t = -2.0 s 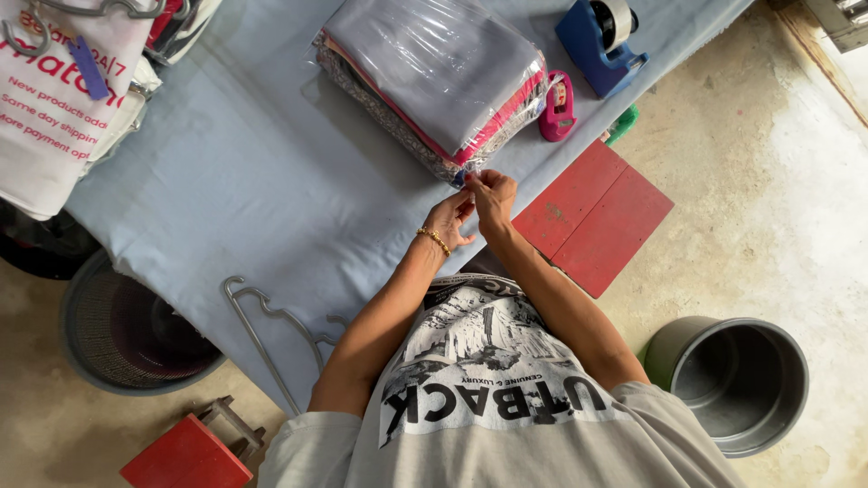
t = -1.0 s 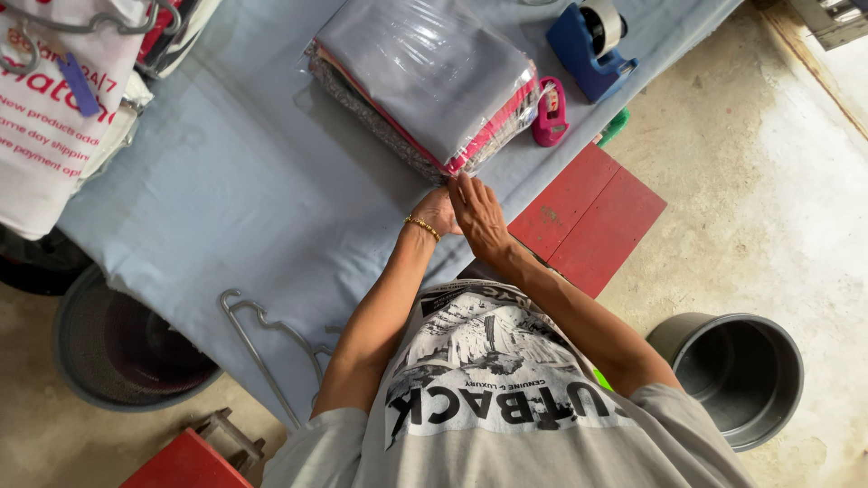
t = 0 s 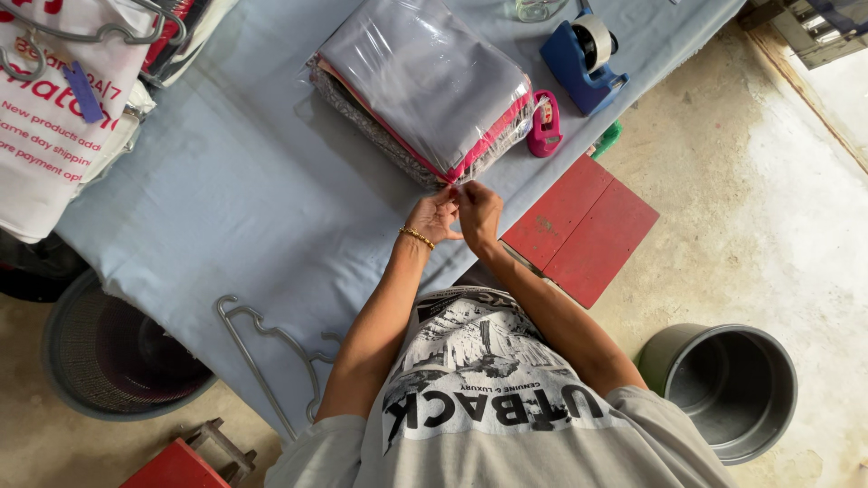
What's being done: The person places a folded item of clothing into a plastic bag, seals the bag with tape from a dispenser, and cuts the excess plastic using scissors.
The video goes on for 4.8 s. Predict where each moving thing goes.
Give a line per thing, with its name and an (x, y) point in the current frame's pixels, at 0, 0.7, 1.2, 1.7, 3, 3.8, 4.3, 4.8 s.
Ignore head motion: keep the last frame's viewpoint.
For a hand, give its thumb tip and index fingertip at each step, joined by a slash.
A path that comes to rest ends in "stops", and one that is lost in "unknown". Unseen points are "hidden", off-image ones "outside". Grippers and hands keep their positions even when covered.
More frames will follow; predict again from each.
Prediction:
left hand: (448, 186)/(458, 191) (453, 183)/(462, 185) (458, 191)/(466, 190) (453, 189)/(454, 191) (457, 198)/(467, 201) (455, 193)/(465, 194) (460, 195)/(466, 206) (466, 204)/(483, 210)
right hand: (463, 193)/(461, 196) (460, 212)/(455, 186) (467, 196)/(460, 200) (461, 204)/(452, 184) (467, 199)/(465, 189) (466, 191)/(464, 192) (467, 198)/(467, 207) (474, 207)/(476, 219)

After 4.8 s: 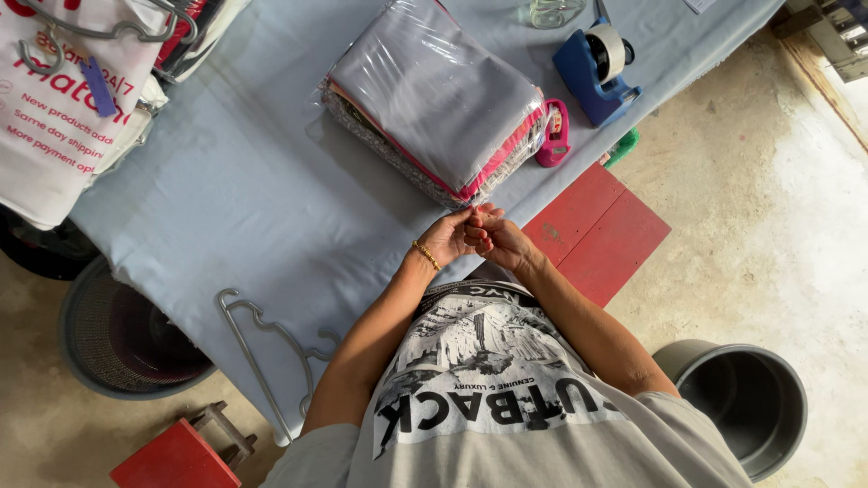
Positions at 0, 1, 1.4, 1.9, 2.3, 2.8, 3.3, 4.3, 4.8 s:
folded clothes in clear plastic bag: (434, 103) (417, 81) (416, 82) (415, 83) (418, 85) (418, 81) (419, 87) (425, 90) (412, 92)
small pink tape dispenser: (553, 134) (545, 125) (535, 149) stops
left hand: (468, 207)/(485, 214) (425, 181)/(436, 190) (425, 180)/(436, 190) (426, 181)/(435, 190) (427, 181)/(437, 191) (425, 182)/(435, 191) (409, 187)/(420, 194) (408, 196)/(410, 196) (401, 204)/(395, 197)
right hand: (476, 211)/(478, 223) (537, 145)/(556, 135) (540, 154)/(548, 158) (548, 151)/(568, 134) (558, 173)/(572, 155) (553, 184)/(554, 174) (553, 187)/(556, 164) (561, 183)/(554, 165) (408, 192)/(407, 184)

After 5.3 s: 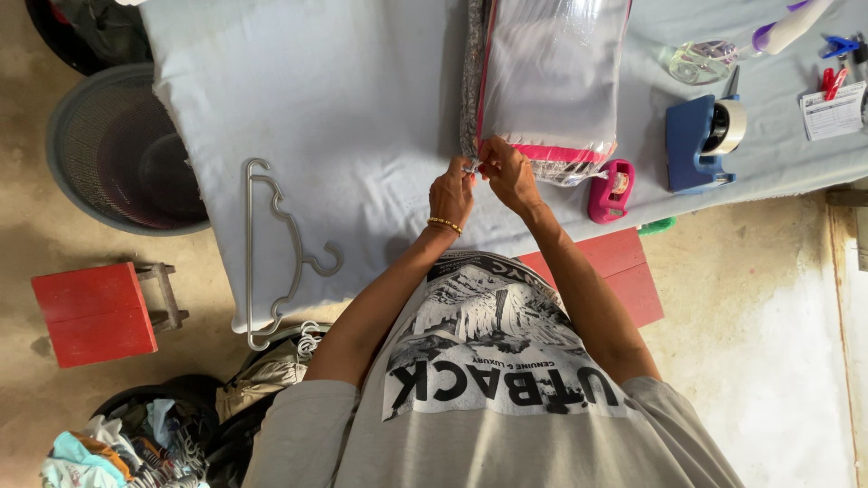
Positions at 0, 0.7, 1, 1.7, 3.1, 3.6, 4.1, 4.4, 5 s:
left hand: (468, 174)/(467, 164) (479, 173)/(482, 171) (484, 176)/(483, 175) (482, 173)/(484, 169) (481, 167)/(479, 171) (480, 169)/(477, 175) (476, 178)/(475, 181) (475, 169)/(477, 173) (484, 165)/(484, 171)
right hand: (483, 166)/(488, 159) (489, 180)/(483, 180) (483, 178)/(478, 176) (481, 169)/(476, 168) (489, 168)/(489, 168) (492, 172)/(487, 171) (485, 173)/(482, 174) stops

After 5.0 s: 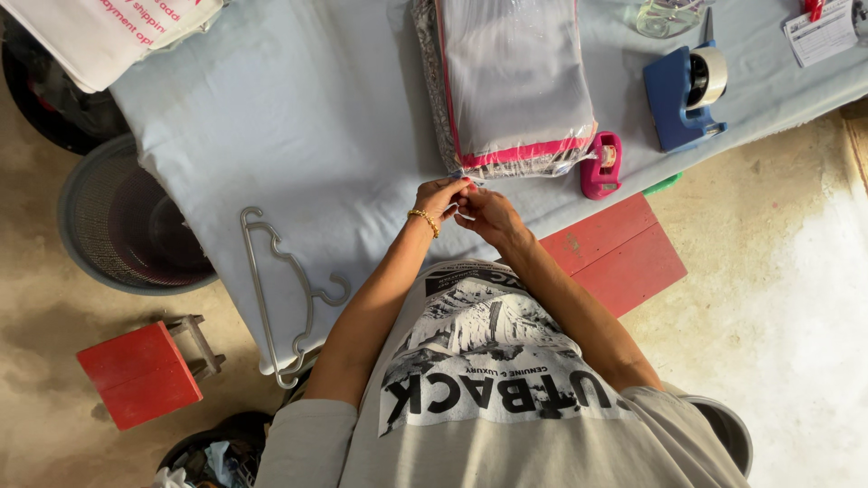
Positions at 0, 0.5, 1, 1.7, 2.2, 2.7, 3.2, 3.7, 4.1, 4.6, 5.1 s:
folded clothes in clear plastic bag: (507, 68) (505, 71) (501, 68) (493, 63) (493, 66) (495, 70) (488, 69) (479, 72) (483, 75) (489, 77) (490, 76)
black-handled scissors: (708, 35) (708, 35) (708, 35) (708, 35) (708, 35) (721, 67) (804, 65) (519, 220) (515, 210) (504, 204) (507, 205)
left hand: (466, 178)/(467, 184) (468, 178)/(462, 191) (456, 172)/(459, 190) (540, 190)/(546, 199) (567, 163)/(574, 172) (570, 173)/(574, 172) (539, 181)/(545, 183) (470, 194)/(470, 192) (477, 200)/(478, 200) (480, 202)/(483, 203) (482, 202)/(485, 203)
right hand: (471, 187)/(466, 194) (470, 192)/(469, 195) (541, 177)/(572, 165) (585, 170)/(635, 130) (722, 105)/(728, 99) (711, 98)/(726, 88) (776, 103)/(772, 82) (539, 246)/(523, 228) (539, 229)/(520, 213) (518, 217)/(510, 210) (519, 220)/(512, 211)

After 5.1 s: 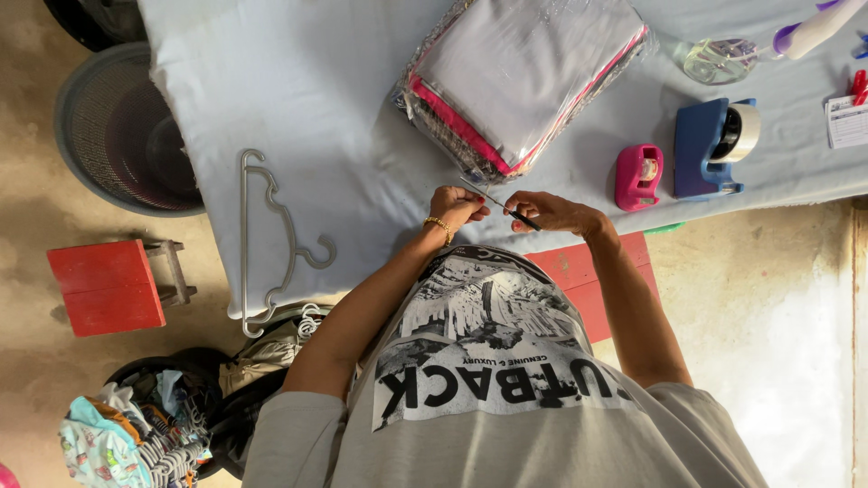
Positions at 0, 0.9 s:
folded clothes in clear plastic bag: (522, 73) (539, 61)
black-handled scissors: (505, 207) (462, 174)
left hand: (482, 199)/(484, 201) (415, 109)/(412, 113)
right hand: (513, 225)/(508, 215) (473, 194)/(459, 196)

